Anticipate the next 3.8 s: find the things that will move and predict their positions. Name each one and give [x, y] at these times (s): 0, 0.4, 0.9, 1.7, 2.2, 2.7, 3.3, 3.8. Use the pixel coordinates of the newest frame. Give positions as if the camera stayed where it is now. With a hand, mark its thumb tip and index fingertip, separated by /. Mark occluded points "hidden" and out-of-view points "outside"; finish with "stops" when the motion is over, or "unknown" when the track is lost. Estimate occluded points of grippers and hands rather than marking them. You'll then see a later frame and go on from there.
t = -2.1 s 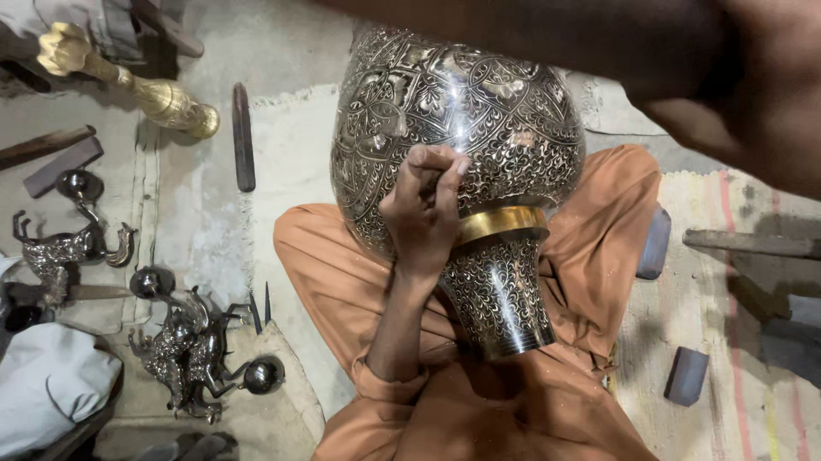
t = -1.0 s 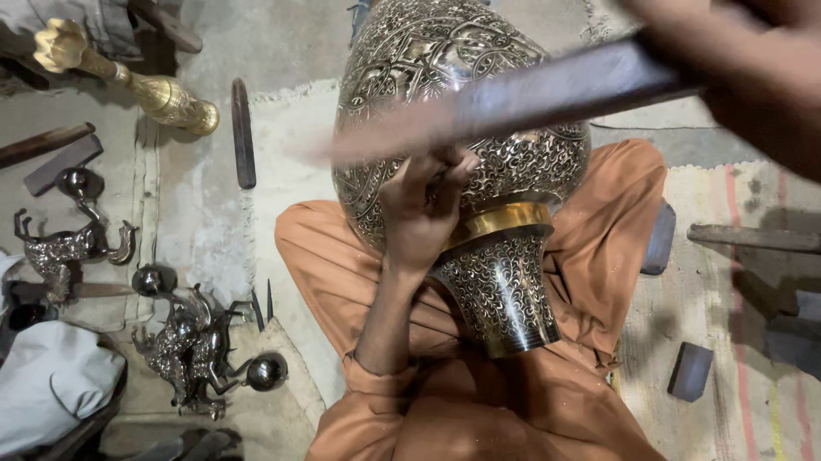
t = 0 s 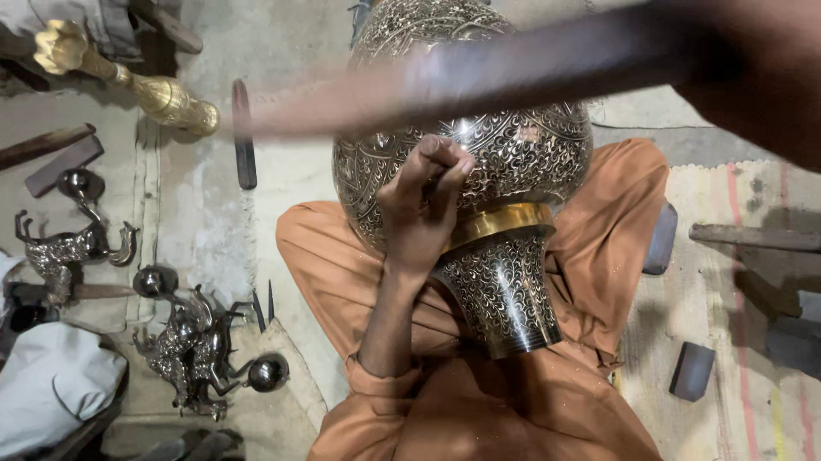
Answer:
flat dark wooden striking stick: [494, 77] [614, 38] [520, 111] [660, 130] [637, 125] [611, 173] [633, 181] [757, 170]
small engraving chisel with reddish handle: [436, 156] [437, 163] [382, 163] [325, 163] [324, 148] [322, 131] [294, 121] [408, 168]
left hand: [464, 162]/[458, 153] [467, 168]/[460, 166] [430, 173]/[414, 157] [323, 122]/[354, 136] [373, 120]/[400, 120] [343, 100]/[378, 108] [307, 103]/[300, 89] [431, 184]/[412, 154]
right hand: [672, 53]/[619, 37] [636, 58]/[578, 32] [685, 66]/[631, 24] [605, 184]/[606, 161] [566, 180]/[578, 160] [547, 201]/[542, 199] [574, 233]/[579, 220] [692, 228]/[721, 192]

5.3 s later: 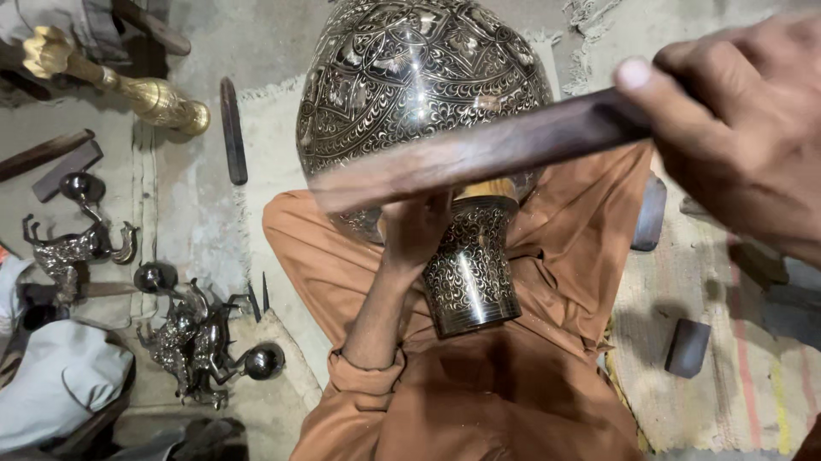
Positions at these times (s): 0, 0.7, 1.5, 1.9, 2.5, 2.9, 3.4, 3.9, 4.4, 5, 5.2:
flat dark wooden striking stick: [500, 149] [481, 187] [480, 174] [532, 169] [546, 103] [488, 156] [479, 145] [479, 138] [513, 97] [500, 137] [489, 124]
left hand: [448, 186]/[445, 187] [472, 194]/[473, 176] [466, 187]/[465, 178] [463, 180]/[459, 179] [468, 168]/[460, 150] [455, 178]/[464, 166] [454, 179]/[453, 176] [448, 176]/[453, 173] [451, 172]/[451, 160] [443, 189]/[443, 180] [441, 189]/[437, 188]
right hand: [653, 124]/[619, 84] [631, 157]/[610, 126] [610, 142]/[582, 118] [656, 146]/[616, 119] [647, 110]/[622, 76] [643, 124]/[642, 93] [607, 113]/[567, 73] [645, 101]/[583, 75] [647, 96]/[595, 62] [609, 116]/[588, 74] [639, 112]/[586, 93]

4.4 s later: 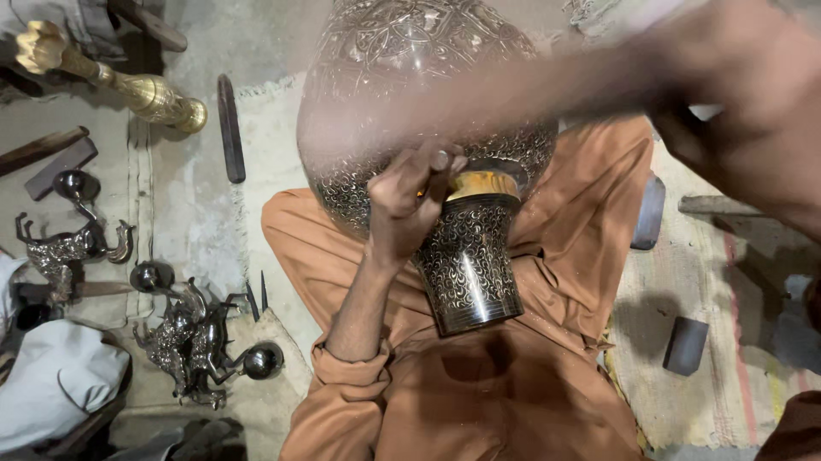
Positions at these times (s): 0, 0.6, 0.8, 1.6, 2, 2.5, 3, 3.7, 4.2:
flat dark wooden striking stick: [513, 96] [500, 136] [489, 123] [494, 130] [496, 132] [496, 138] [730, 55] [531, 136] [751, 98]
small engraving chisel with reddish handle: [439, 164] hidden hidden hidden hidden hidden [473, 152] [483, 153] [489, 153]
left hand: [450, 171]/[450, 159] [442, 187]/[442, 178] [439, 188]/[436, 186] [440, 177]/[448, 167] [440, 174]/[456, 153] [440, 180]/[455, 159] [448, 171]/[469, 145] [453, 167]/[472, 149] [449, 173]/[478, 140]
right hand: [647, 96]/[595, 62] [609, 116]/[589, 74] [638, 111]/[586, 92] [647, 97]/[610, 81] [609, 116]/[619, 61] [615, 129]/[614, 93] [642, 106]/[621, 90] [645, 133]/[640, 110] [640, 144]/[709, 85]

